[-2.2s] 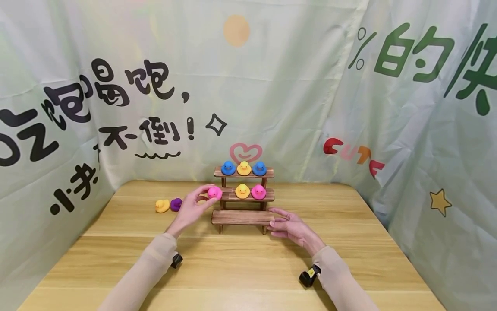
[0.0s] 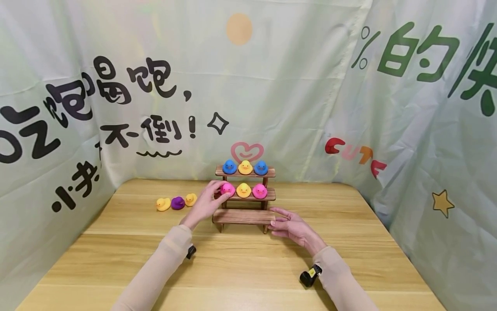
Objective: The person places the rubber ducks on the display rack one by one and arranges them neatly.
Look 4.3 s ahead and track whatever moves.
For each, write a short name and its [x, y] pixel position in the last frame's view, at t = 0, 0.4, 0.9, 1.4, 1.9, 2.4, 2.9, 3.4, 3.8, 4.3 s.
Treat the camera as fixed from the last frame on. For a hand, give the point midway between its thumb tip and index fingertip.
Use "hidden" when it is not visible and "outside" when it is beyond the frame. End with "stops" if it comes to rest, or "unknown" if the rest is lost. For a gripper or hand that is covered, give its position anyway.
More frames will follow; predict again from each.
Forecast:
left hand: [234, 189] [234, 190] [230, 191] [217, 188] [207, 187] [198, 194] stops

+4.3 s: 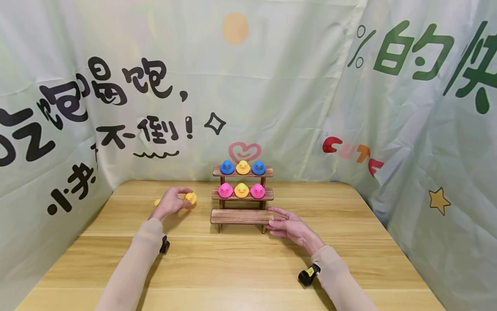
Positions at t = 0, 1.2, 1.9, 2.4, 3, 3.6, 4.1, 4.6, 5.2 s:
yellow rubber duck: [190, 200] [197, 203] [200, 203] [204, 205] [212, 212] [222, 214] [232, 215] [240, 216] [249, 216]
left hand: [194, 198] [203, 204] [205, 204] [210, 206] [218, 212] [228, 215] [238, 216] [247, 217] [257, 217]

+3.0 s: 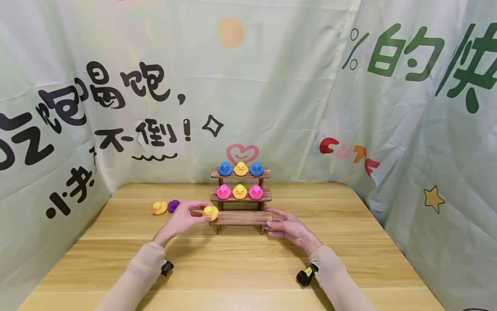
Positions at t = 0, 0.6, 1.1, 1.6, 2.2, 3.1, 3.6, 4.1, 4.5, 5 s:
yellow rubber duck: [210, 213] [221, 214] [230, 215] [238, 216] [248, 216] [254, 215] stops
left hand: [216, 213] [227, 216] [236, 217] [245, 218] [255, 217] [261, 217] stops

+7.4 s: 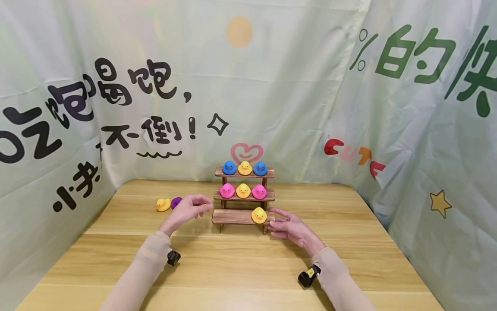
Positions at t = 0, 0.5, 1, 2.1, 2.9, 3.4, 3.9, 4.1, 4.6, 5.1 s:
purple rubber duck: [176, 203] [176, 203] [176, 203] [184, 205] [186, 206] [190, 205] [195, 207] [199, 207] [210, 210] [218, 211]
left hand: [215, 207] [197, 195] [185, 196] [188, 207] [191, 208] [195, 207] [200, 209] [204, 210] [215, 210] [224, 213]

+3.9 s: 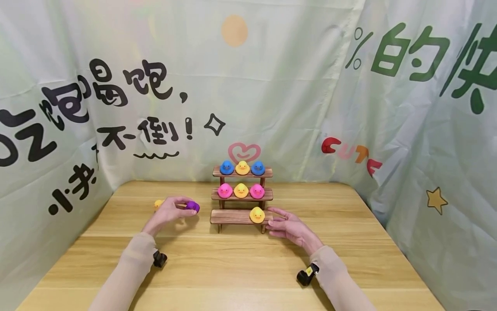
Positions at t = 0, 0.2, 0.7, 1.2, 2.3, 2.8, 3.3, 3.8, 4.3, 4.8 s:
purple rubber duck: [193, 207] [197, 208] [207, 210] [216, 211] [230, 214] [235, 214] [240, 215] stops
left hand: [198, 209] [202, 210] [213, 211] [222, 214] [237, 216] [243, 217] [247, 217] stops

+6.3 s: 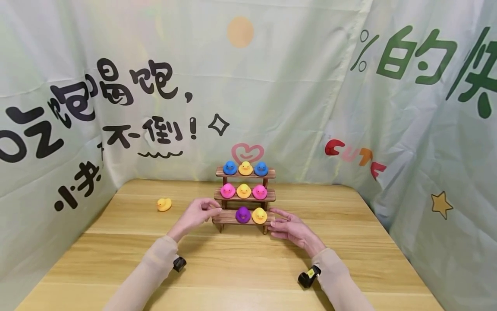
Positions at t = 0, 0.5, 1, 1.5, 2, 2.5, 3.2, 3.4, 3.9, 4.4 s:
left hand: [225, 212] [208, 208] [194, 201] [178, 197] [168, 194] [166, 198] [170, 205] [171, 207] stops

